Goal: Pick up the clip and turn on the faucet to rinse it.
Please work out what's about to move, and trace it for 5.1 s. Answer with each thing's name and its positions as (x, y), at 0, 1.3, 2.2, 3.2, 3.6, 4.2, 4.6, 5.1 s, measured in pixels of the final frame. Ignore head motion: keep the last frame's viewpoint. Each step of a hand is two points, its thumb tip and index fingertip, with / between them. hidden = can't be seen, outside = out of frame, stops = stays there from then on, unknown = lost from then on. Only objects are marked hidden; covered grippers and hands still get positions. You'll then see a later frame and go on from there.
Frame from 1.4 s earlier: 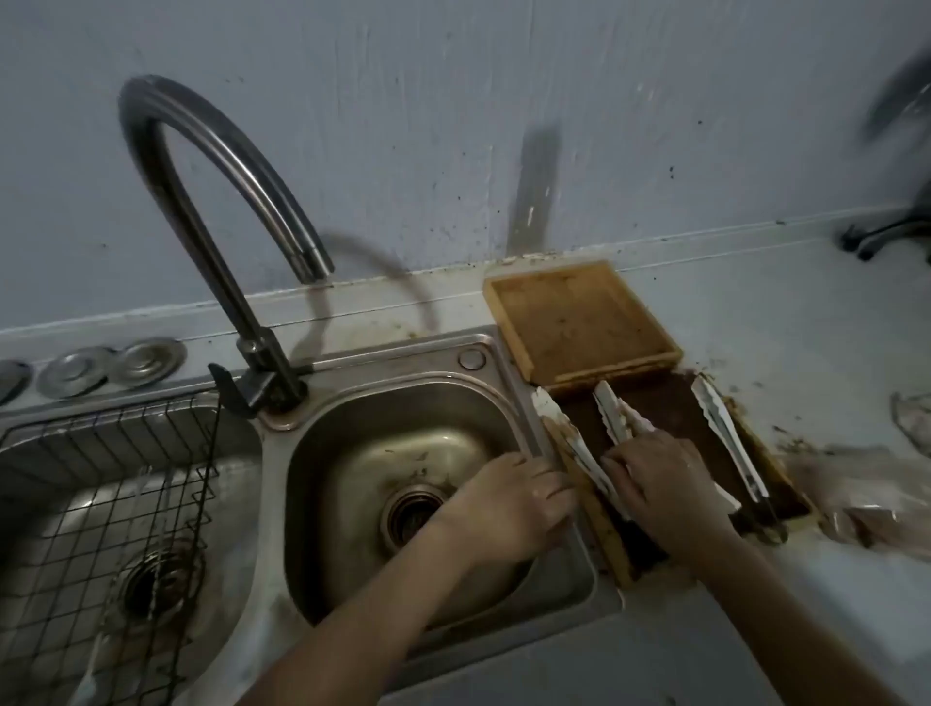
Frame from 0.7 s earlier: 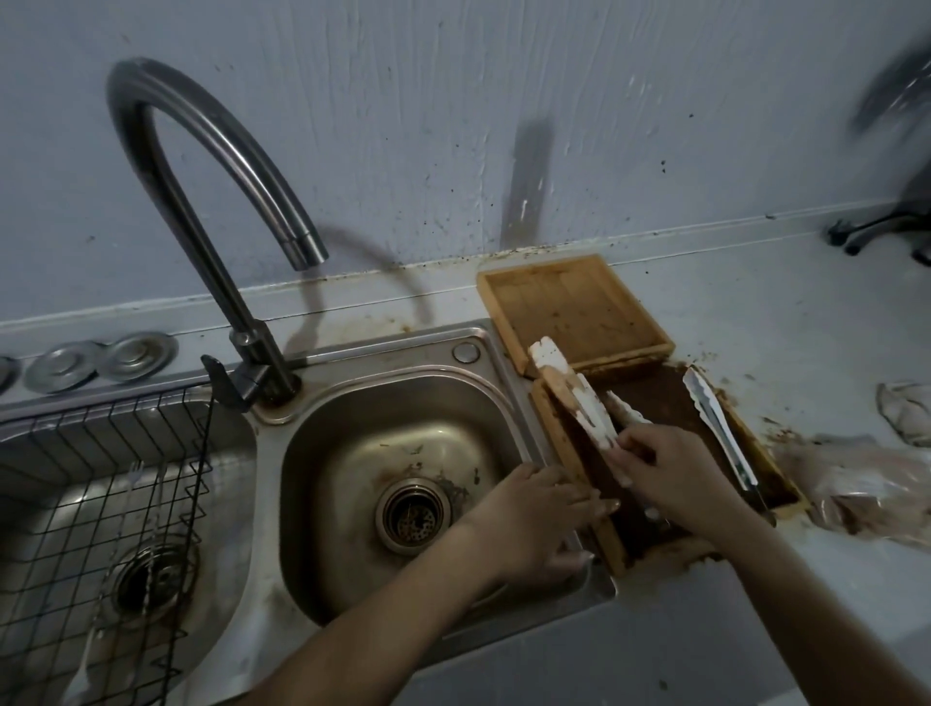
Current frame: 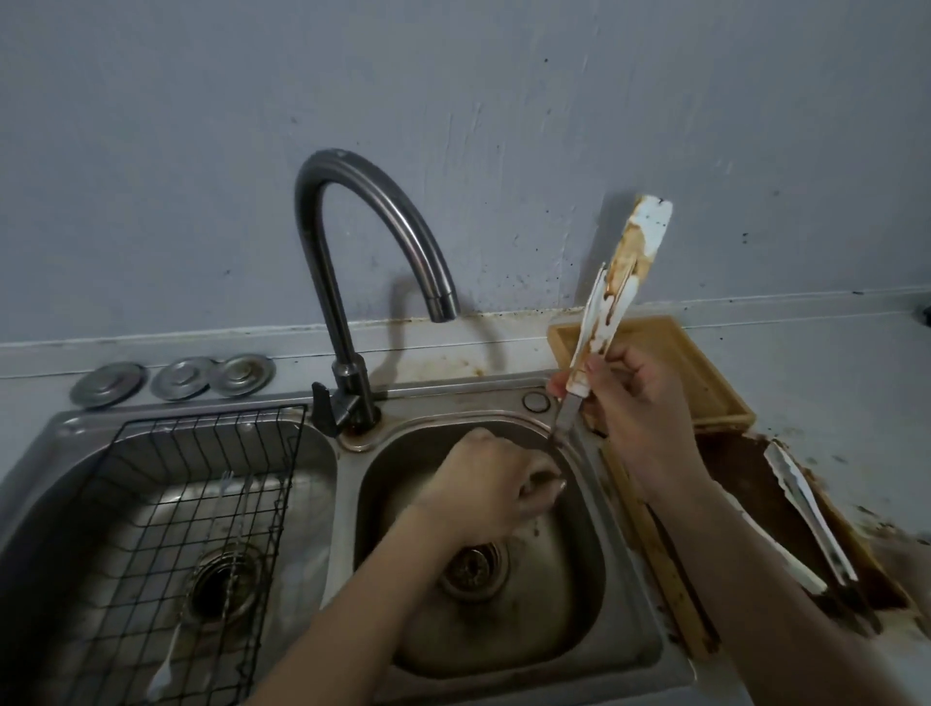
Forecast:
white plastic and metal tongs: (607, 310) (506, 396) (510, 397) (500, 393) (495, 389) (459, 417) (456, 414) (450, 417)
left hand: (564, 478)/(561, 472) (320, 395)/(322, 409) (316, 401)/(321, 416) (438, 450)/(456, 462) (438, 438)/(449, 444) (408, 461)/(430, 479) (414, 462)/(432, 478) (427, 471)/(441, 495)
right hand: (589, 359)/(573, 355) (484, 413)/(480, 419) (489, 414)/(484, 419) (475, 416)/(465, 413) (472, 402)/(461, 401) (439, 437)/(420, 441) (438, 425)/(420, 445) (439, 435)/(422, 430)

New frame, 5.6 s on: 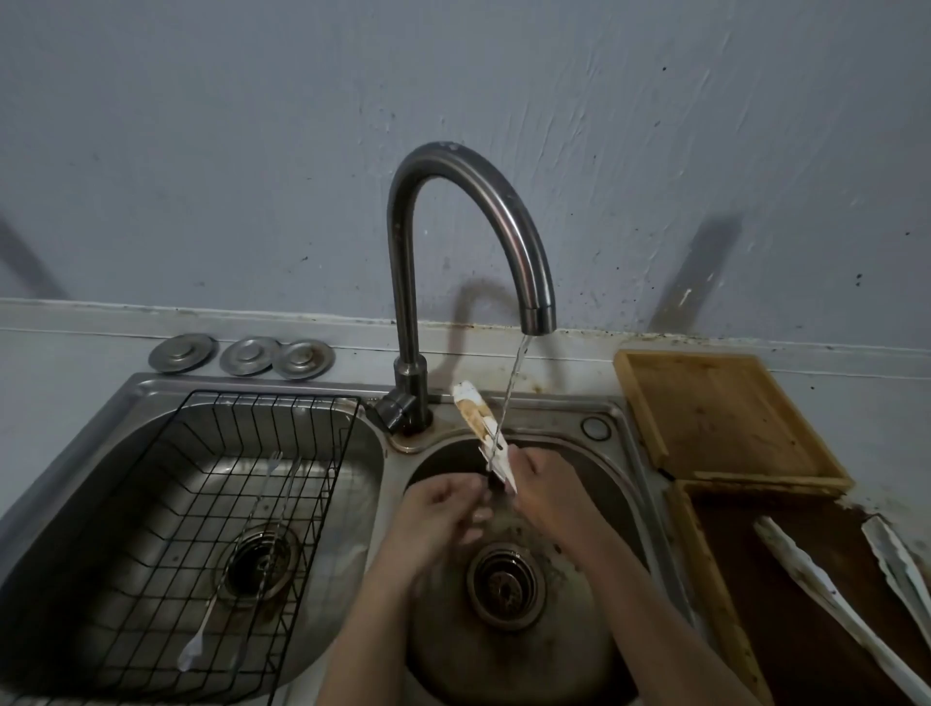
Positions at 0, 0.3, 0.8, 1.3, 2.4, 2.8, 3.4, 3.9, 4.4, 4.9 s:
white plastic and metal tongs: (493, 448) (488, 475) (492, 479) (507, 490) (506, 479) (506, 476) (537, 487) (566, 483) (542, 481) (546, 499)
left hand: (480, 481)/(499, 491) (496, 478)/(515, 485) (467, 449)/(498, 478) (469, 451)/(481, 480) (434, 429)/(455, 444) (457, 435)/(455, 416) (468, 456)/(470, 448) (476, 458)/(493, 452) (478, 435)/(483, 421) (489, 462)/(505, 457)
right hand: (509, 443)/(500, 474) (501, 463)/(499, 501) (504, 463)/(515, 503) (523, 476)/(541, 519) (525, 476)/(538, 518) (528, 491)/(528, 520) (574, 496)/(583, 551) (611, 483)/(611, 483) (568, 496)/(558, 500) (558, 507)/(557, 533)

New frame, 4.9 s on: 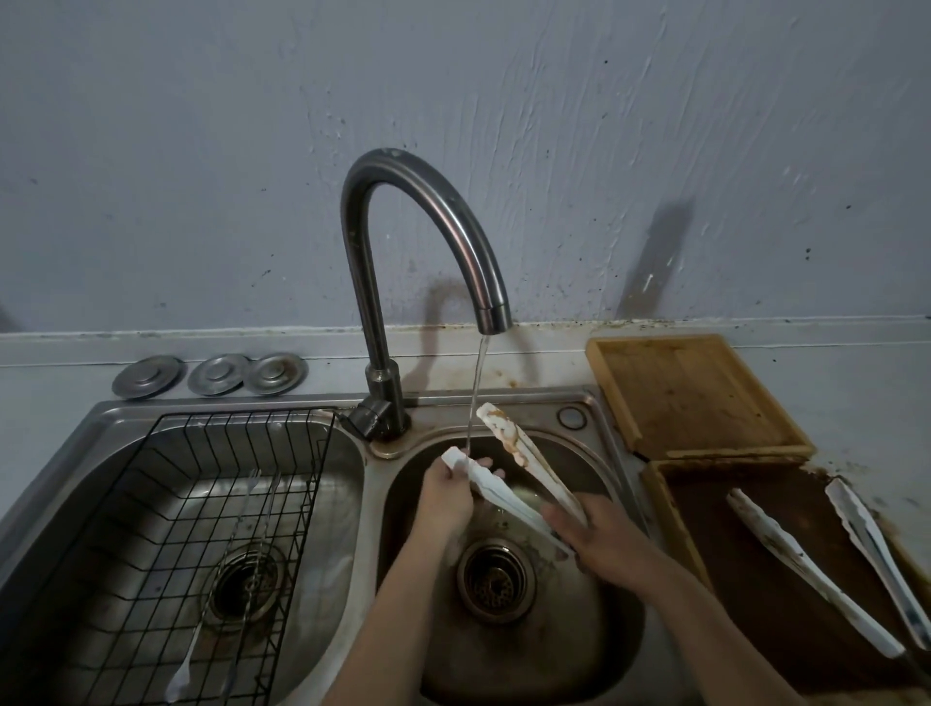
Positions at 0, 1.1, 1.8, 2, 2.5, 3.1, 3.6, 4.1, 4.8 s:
white plastic and metal tongs: (524, 492) (451, 460) (459, 465) (484, 477) (506, 495) (505, 484) (490, 476) (499, 470) (514, 476)
left hand: (466, 461)/(482, 454) (455, 462)/(475, 464) (470, 460)/(480, 462) (485, 473)/(490, 473) (470, 470)/(476, 480) (439, 458)/(456, 461) (455, 447)/(427, 425) (449, 447)/(437, 433) (482, 469)/(478, 459)
right hand: (535, 499)/(536, 524) (463, 445)/(476, 480) (470, 452)/(481, 461) (493, 443)/(515, 476) (518, 462)/(542, 497) (532, 517)/(550, 516) (490, 492)/(494, 479) (498, 481)/(505, 478) (533, 479)/(539, 496)

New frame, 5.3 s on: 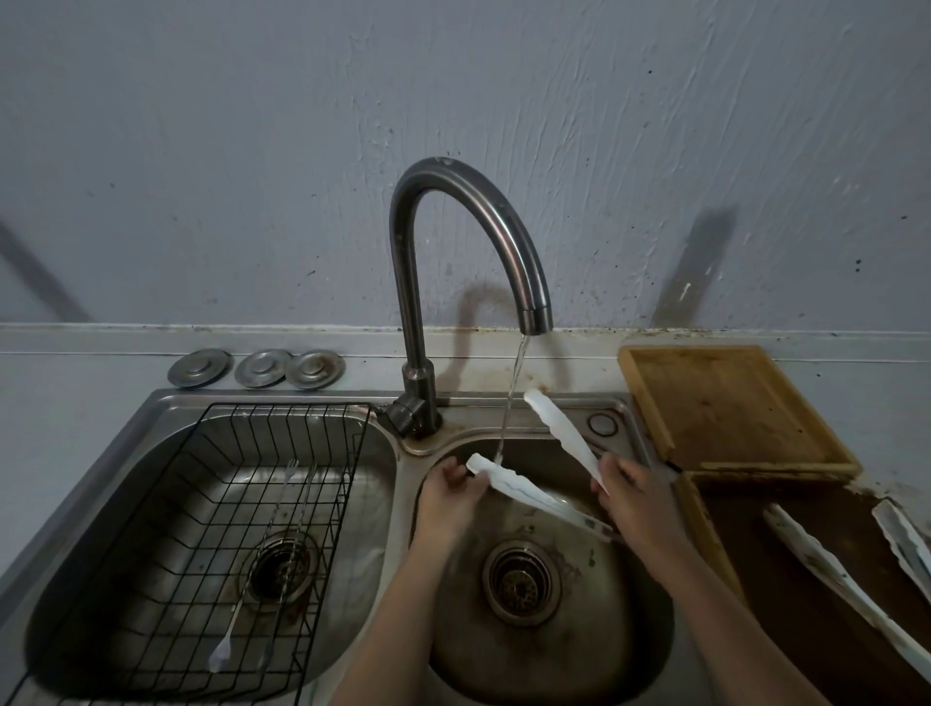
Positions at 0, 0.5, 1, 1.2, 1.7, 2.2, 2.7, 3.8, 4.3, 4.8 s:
white plastic and metal tongs: (556, 486) (552, 490) (531, 510) (523, 498) (509, 465) (545, 489) (520, 460) (470, 461) (493, 473) (521, 498)
left hand: (486, 473)/(477, 462) (501, 468)/(512, 452) (510, 464)/(517, 465) (495, 450)/(501, 452) (475, 426)/(507, 426) (498, 396)/(503, 393) (458, 457)/(477, 458) (424, 483)/(441, 472) (481, 408)/(489, 406) (498, 422)/(497, 433)
right hand: (596, 455)/(585, 485) (595, 467)/(585, 501) (545, 482)/(554, 525) (539, 486)/(540, 482) (508, 467)/(508, 489) (541, 461)/(537, 509) (557, 423)/(530, 436) (466, 453)/(507, 437) (492, 434)/(489, 501) (519, 455)/(523, 526)

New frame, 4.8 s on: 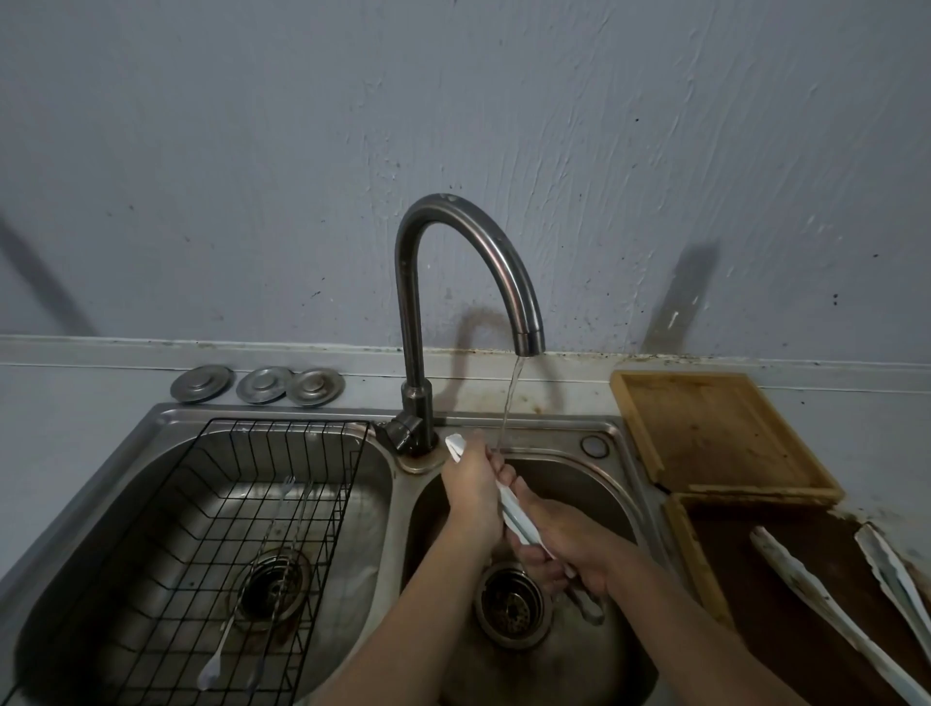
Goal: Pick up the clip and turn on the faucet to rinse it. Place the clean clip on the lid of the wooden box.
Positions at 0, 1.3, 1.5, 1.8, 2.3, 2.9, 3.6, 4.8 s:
white plastic and metal tongs: (514, 514) (545, 442) (518, 507) (560, 610) (543, 575) (692, 421) (692, 437) (698, 445)
white plastic and metal tongs: (861, 610) (861, 610) (861, 610) (861, 610) (861, 610) (861, 610) (861, 610) (834, 595)
left hand: (492, 440)/(491, 450) (392, 426)/(371, 417) (393, 425)/(372, 418) (391, 432)/(370, 420) (407, 441)/(380, 432) (617, 431)/(628, 432) (635, 494)/(661, 453) (709, 561)/(723, 531)
right hand: (512, 471)/(515, 541) (553, 415)/(536, 472) (523, 491)/(540, 518) (518, 558)/(544, 560) (536, 559)/(566, 563) (683, 427)/(721, 400) (699, 434)/(729, 415) (857, 633)/(887, 614)

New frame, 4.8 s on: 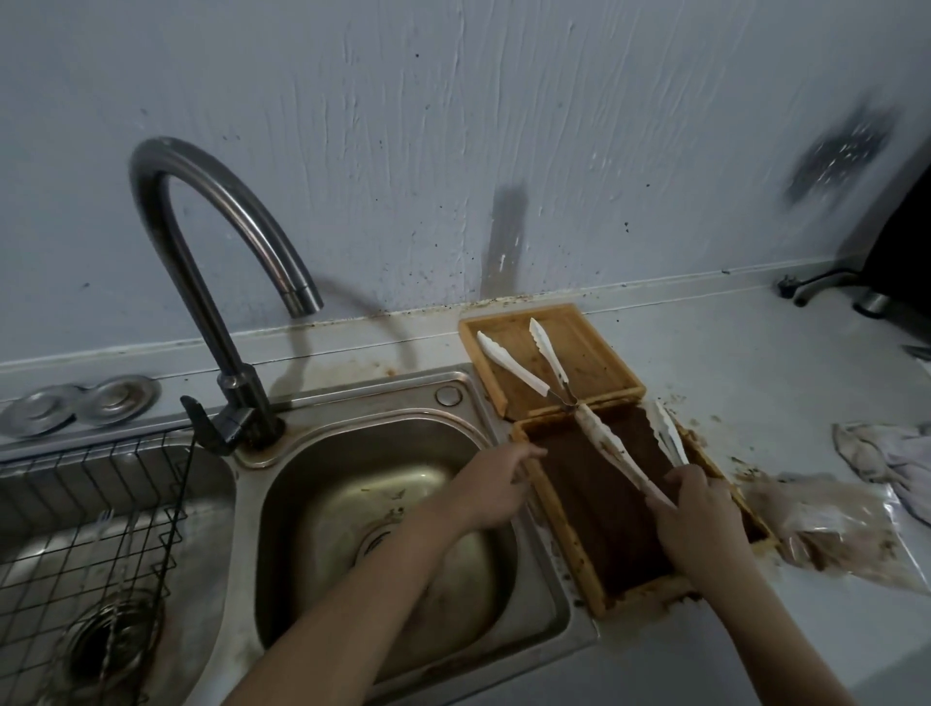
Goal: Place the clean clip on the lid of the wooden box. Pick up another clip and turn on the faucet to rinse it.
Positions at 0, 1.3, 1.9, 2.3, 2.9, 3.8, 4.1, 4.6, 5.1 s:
white plastic and metal tongs: (647, 472) (380, 406) (387, 411) (390, 412) (367, 403) (384, 422) (379, 431) (381, 436) (371, 434)
left hand: (538, 474)/(550, 445) (209, 415)/(198, 392) (204, 435)/(197, 417) (204, 439)/(196, 423) (310, 459)/(322, 445) (311, 499)/(322, 507) (311, 495)/(315, 518) (329, 492)/(330, 518) (347, 506)/(358, 525)
right hand: (650, 497)/(669, 476) (345, 471)/(349, 433) (348, 472)/(354, 436) (349, 471)/(357, 435) (314, 473)/(313, 440) (329, 460)/(337, 443) (323, 474)/(325, 454) (353, 450)/(338, 450) (347, 455)/(342, 444)

